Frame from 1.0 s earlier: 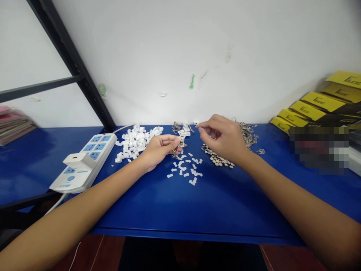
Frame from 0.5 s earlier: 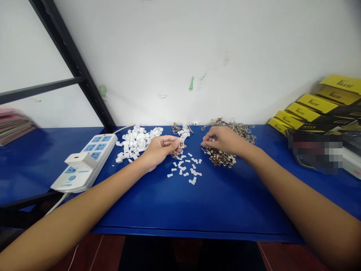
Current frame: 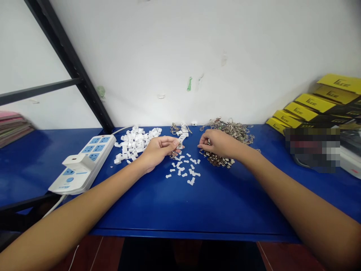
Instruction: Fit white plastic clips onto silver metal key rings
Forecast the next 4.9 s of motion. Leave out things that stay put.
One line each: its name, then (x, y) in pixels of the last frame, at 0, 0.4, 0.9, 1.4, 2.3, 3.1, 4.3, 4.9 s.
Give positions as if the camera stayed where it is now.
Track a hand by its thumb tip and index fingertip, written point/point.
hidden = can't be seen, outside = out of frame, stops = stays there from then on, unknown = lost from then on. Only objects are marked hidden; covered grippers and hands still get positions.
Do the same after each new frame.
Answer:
white plastic clip with bunch of key rings: (179, 147) (179, 147) (179, 146) (181, 148) (179, 147) (182, 145) (184, 146) (180, 140)
silver metal key ring: (200, 150) (200, 147) (188, 137) (183, 148) (179, 147) hidden hidden hidden
right hand: (200, 146)/(203, 148) (203, 142)/(204, 146) (192, 141)/(191, 144) (188, 141)/(185, 143) (187, 145)/(180, 146) (184, 148)/(181, 132) (189, 144)/(180, 142) (191, 157)/(193, 157)

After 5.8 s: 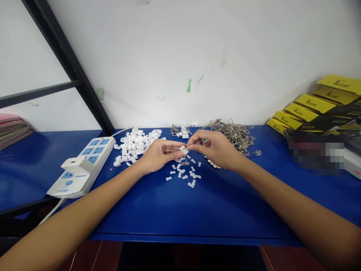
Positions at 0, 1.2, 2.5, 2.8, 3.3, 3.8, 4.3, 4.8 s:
white plastic clip with bunch of key rings: (184, 152) (184, 154) (181, 151) (185, 133) stops
left hand: (186, 154)/(189, 145) (187, 155)/(191, 149) (183, 149)/(187, 143) (182, 144)/(185, 147) (169, 139)/(169, 136) (156, 138)/(158, 140) (176, 143)/(181, 143) (182, 150)/(186, 149)
right hand: (187, 145)/(189, 148) (186, 148)/(189, 151) (184, 153)/(177, 147) (192, 134)/(197, 133) (206, 132)/(206, 135) (207, 131)/(207, 135) (186, 142)/(186, 147) (189, 139)/(191, 146)

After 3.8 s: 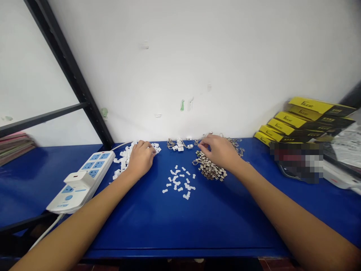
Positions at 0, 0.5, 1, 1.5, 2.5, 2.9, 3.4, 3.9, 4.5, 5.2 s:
silver metal key ring: hidden hidden hidden hidden (196, 141) (173, 167) (171, 167) (175, 168) (175, 170) hidden
left hand: (154, 152)/(156, 154) (172, 157)/(176, 157) (177, 164)/(180, 162) (180, 159)/(184, 161) (176, 154)/(177, 156) (180, 159)/(180, 160) (179, 161)/(180, 159) (177, 159)/(178, 155) (178, 161)/(179, 157) (176, 157)/(178, 158)
right hand: (199, 145)/(201, 149) (180, 156)/(181, 161) (183, 153)/(185, 159) (184, 152)/(183, 155) (198, 136)/(198, 136) (182, 160)/(180, 163) (177, 161)/(181, 158) (178, 161)/(180, 164) (176, 164)/(178, 166) (184, 153)/(183, 157)

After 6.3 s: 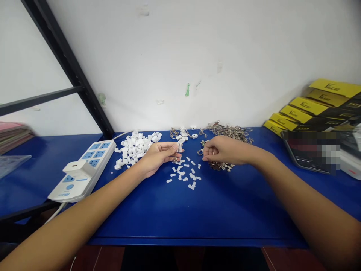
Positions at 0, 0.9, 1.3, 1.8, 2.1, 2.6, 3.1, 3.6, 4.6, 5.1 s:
silver metal key ring: (200, 152) (184, 153) (182, 154) hidden hidden hidden hidden hidden hidden hidden
silver metal key ring: hidden hidden hidden (199, 153) (200, 153) (197, 154) (189, 159) (190, 159) (183, 150) hidden
right hand: (203, 161)/(212, 162) (187, 150)/(184, 150) (188, 150)/(184, 152) (200, 156)/(204, 157) (203, 162)/(206, 162) (201, 157)/(199, 157) (191, 163)/(193, 162) (192, 159)/(192, 162) (192, 144)/(186, 145) (203, 151)/(208, 153)

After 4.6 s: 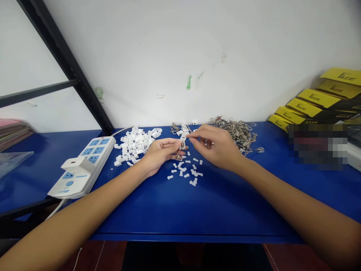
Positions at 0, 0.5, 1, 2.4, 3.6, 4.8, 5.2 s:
silver metal key ring: hidden (202, 148) (200, 149) (182, 146) hidden hidden hidden
right hand: (193, 139)/(187, 140) (205, 146)/(210, 148) (200, 154)/(205, 153) (188, 149)/(183, 137) (192, 146)/(182, 143) (194, 159)/(196, 160) (192, 162)/(196, 162)

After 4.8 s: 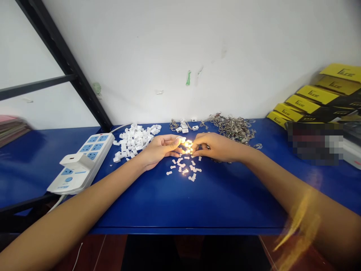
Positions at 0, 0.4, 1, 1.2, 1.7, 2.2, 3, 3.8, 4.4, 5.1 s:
small flat white plastic tab: (191, 179) (191, 179) (191, 179) (191, 180) (189, 194) (189, 195) (186, 227) (187, 142) hidden hidden

